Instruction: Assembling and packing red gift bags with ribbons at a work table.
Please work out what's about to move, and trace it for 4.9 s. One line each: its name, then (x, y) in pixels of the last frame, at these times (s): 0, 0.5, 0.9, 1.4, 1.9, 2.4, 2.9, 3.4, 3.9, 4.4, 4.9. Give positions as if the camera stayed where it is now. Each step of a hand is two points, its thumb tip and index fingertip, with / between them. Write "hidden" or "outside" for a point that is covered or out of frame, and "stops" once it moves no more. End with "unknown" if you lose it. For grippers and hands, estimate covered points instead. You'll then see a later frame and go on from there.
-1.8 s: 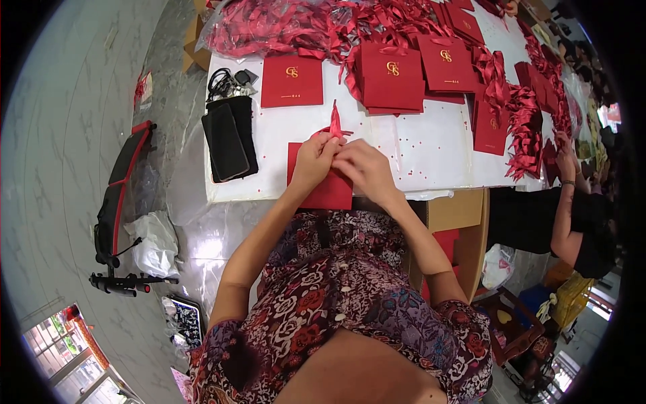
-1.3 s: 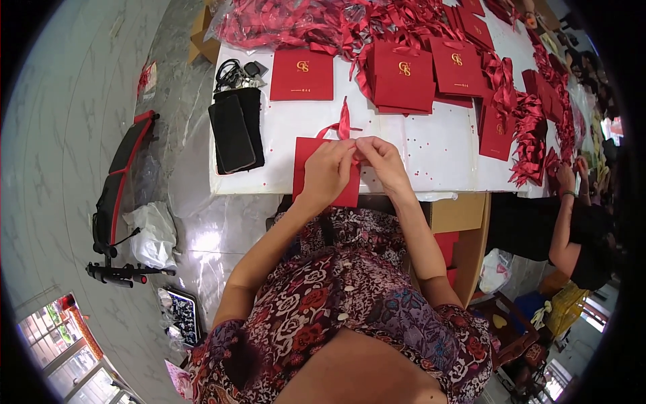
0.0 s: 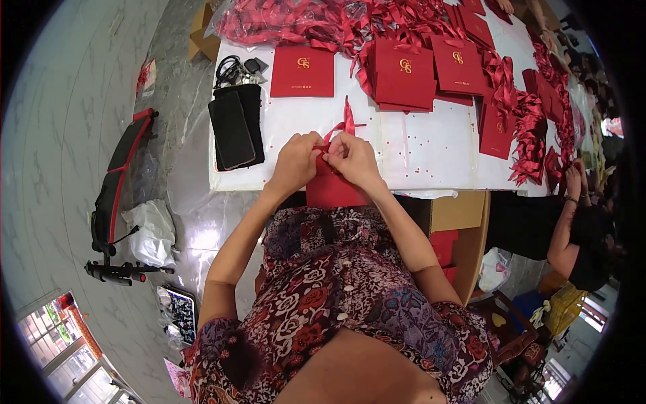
red gift bag with gold logo: (335, 180) (340, 178) (339, 182) (335, 181) (336, 180) (332, 183) (338, 168) (339, 174) (282, 149) (290, 137) (293, 133)
red gift bag with gold logo: (303, 72) (303, 72) (303, 72) (303, 72) (303, 72) (303, 72) (303, 72) (303, 72) (305, 76) (339, 140) (341, 140)
red satin ribbon: (345, 125) (345, 126) (348, 159) (356, 164) (343, 142) (343, 143) (348, 140) (359, 128) (261, 113) (279, 100) (290, 94)
left hand: (317, 151)/(320, 145) (324, 151)/(323, 146) (332, 156)/(330, 150) (332, 163)/(330, 157) (328, 153)/(322, 147) (332, 127)/(324, 125) (330, 133)/(323, 118) (332, 174)/(323, 148) (269, 148)/(256, 133) (281, 134)/(264, 121) (287, 127)/(261, 108)
right hand: (327, 155)/(336, 153) (326, 155)/(334, 148) (336, 149)/(335, 150) (333, 153)/(327, 154) (344, 112)/(341, 113) (343, 127)/(351, 128) (365, 117)/(362, 121) (377, 99)/(376, 99) (314, 123)/(316, 94) (355, 120)/(352, 112) (340, 84)/(341, 81)

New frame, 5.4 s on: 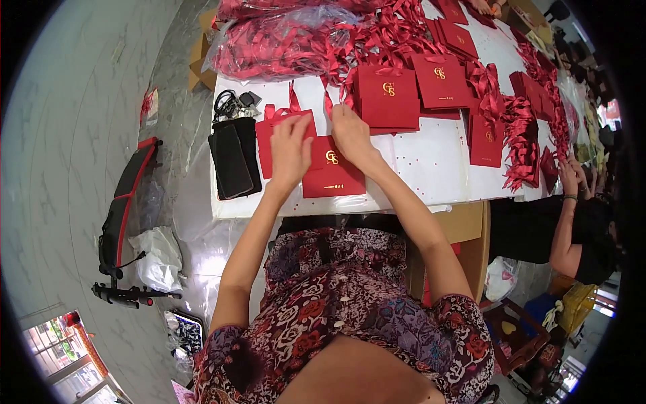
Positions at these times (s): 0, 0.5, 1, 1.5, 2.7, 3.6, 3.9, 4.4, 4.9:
red gift bag with gold logo: (333, 167) (333, 167) (337, 168) (352, 183) (353, 203) (352, 200) (343, 197) (344, 187) (344, 187)
red satin ribbon: (329, 104) (347, 123) (402, 177) (413, 187) (367, 171) (371, 191) (362, 176) (357, 157) (354, 157)
left hand: (309, 140)/(305, 115) (364, 164)/(369, 164) (348, 162)/(339, 135) (373, 182)/(357, 151) (355, 174)/(357, 170) (365, 186)/(367, 183) (352, 170)/(349, 164) (372, 179)/(367, 172) (342, 183)/(342, 186)
right hand: (340, 123)/(340, 117) (370, 164)/(366, 157) (444, 183)/(440, 183) (375, 171)/(375, 169) (365, 177)/(374, 176) (368, 156)/(366, 161) (384, 170)/(388, 170) (373, 163)/(378, 182) (372, 164)/(381, 152)

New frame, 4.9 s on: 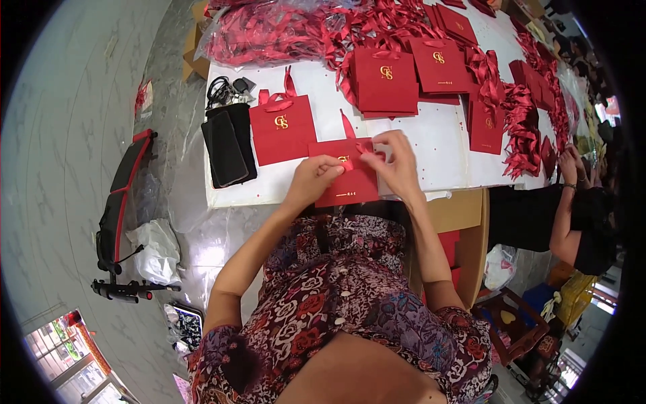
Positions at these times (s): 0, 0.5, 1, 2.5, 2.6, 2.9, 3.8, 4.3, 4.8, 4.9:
red gift bag with gold logo: (343, 173) (343, 173) (347, 177) (349, 180) (347, 181) (356, 178) (350, 184) (358, 185) (355, 171) (352, 176)
red satin ribbon: (352, 141) (348, 133) (350, 137) (357, 172) (354, 173) (354, 159) (348, 149) (362, 160) (363, 137) (370, 122)
left hand: (340, 169)/(340, 172) (330, 153)/(330, 149) (329, 161)/(324, 145) (345, 162)/(345, 156) (344, 161)/(344, 156) (340, 159)/(337, 151) (345, 132)/(344, 134) (362, 137)/(357, 135) (353, 167)/(341, 138) (347, 170)/(334, 137)
right hand: (371, 150)/(381, 137) (338, 164)/(338, 157) (339, 158)/(345, 155) (346, 149)/(345, 152) (346, 145)/(345, 148) (372, 118)/(373, 121) (354, 137)/(356, 136) (366, 130)/(363, 127) (374, 104)/(369, 108) (377, 93)/(371, 98)

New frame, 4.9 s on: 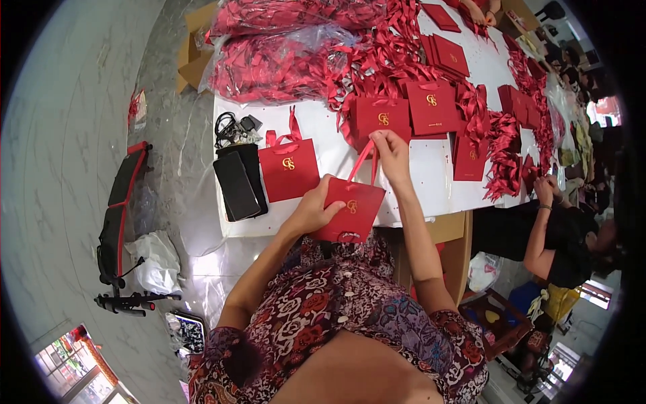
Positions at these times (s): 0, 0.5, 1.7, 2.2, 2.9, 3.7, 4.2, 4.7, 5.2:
red gift bag with gold logo: (348, 210) (304, 176) (300, 171) (301, 167) hidden hidden hidden hidden hidden
red satin ribbon: (364, 162) (287, 137) (291, 132) (293, 127) hidden hidden hidden hidden hidden
stack of red gift bags with ribbons: (382, 123) (382, 123) (378, 132) (366, 138) (320, 153) (311, 160) (303, 169) (297, 162) (301, 162)
left hand: (344, 204)/(332, 174) (285, 169)/(281, 156) (297, 161)/(265, 149) (336, 149)/(325, 136) (296, 154)/(296, 145) (280, 166)/(262, 162) (291, 170)/(276, 174) (283, 161)/(272, 166) (322, 158)/(308, 143)
right hand: (371, 136)/(365, 139) (335, 166)/(331, 156) (382, 149)/(406, 137) (384, 156)/(388, 148) (373, 164)/(380, 149) (319, 195)/(315, 162) (333, 178)/(345, 154) (385, 160)/(399, 161) (359, 170)/(369, 165)

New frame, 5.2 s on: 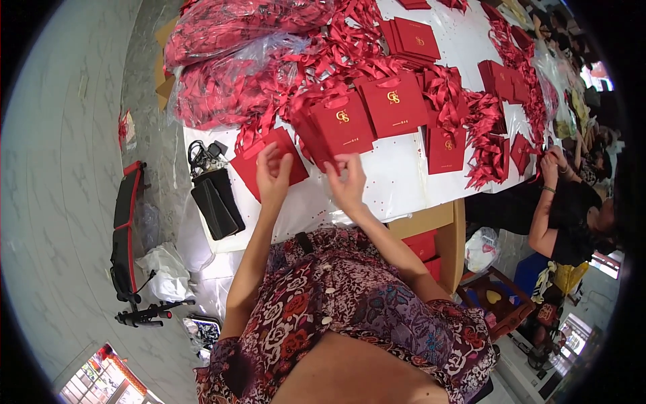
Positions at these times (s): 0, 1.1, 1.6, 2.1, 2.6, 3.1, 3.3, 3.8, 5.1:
stack of red gift bags with ribbons: (270, 165) (270, 165) (287, 152) (265, 175) (269, 171) (268, 171) (275, 174) (295, 172) (303, 187)
left hand: (290, 156)/(276, 143) (305, 137)/(288, 119) (263, 150)/(269, 137) (249, 182)/(235, 167) (259, 175)/(241, 169) (259, 176)/(257, 165) (263, 186)/(266, 173) (249, 195)/(237, 185) (273, 196)/(274, 188)
right hand: (329, 164)/(339, 158) (352, 139)/(354, 141) (300, 179)/(301, 166) (285, 197)/(287, 175) (290, 168)/(298, 148) (293, 173)/(315, 151) (292, 178)/(311, 154) (313, 187)/(324, 168) (324, 199)/(325, 177)

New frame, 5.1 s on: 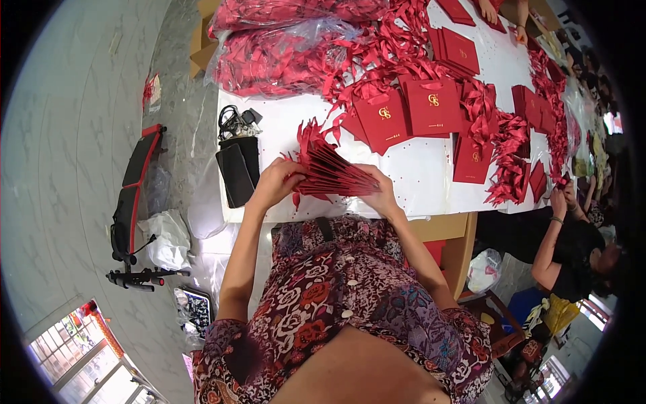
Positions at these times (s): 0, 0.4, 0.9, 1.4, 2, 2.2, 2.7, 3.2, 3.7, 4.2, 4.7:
left hand: (300, 178)/(303, 170) (301, 180)/(303, 175) (267, 172)/(265, 172) (325, 194)/(313, 133) (333, 201)/(312, 142) (332, 198)/(309, 139) (329, 197)/(314, 135) (328, 189)/(315, 139) (328, 188)/(315, 138) (326, 175)/(319, 144) (325, 190)/(318, 146)
right hand: (351, 189)/(355, 167) (352, 188)/(356, 168) (352, 185)/(357, 166) (349, 186)/(355, 165) (340, 192)/(355, 161) (340, 188)/(351, 163) (340, 188)/(353, 161) (347, 191)/(380, 162) (357, 188)/(371, 181) (356, 196)/(360, 189) (367, 183)/(374, 175)

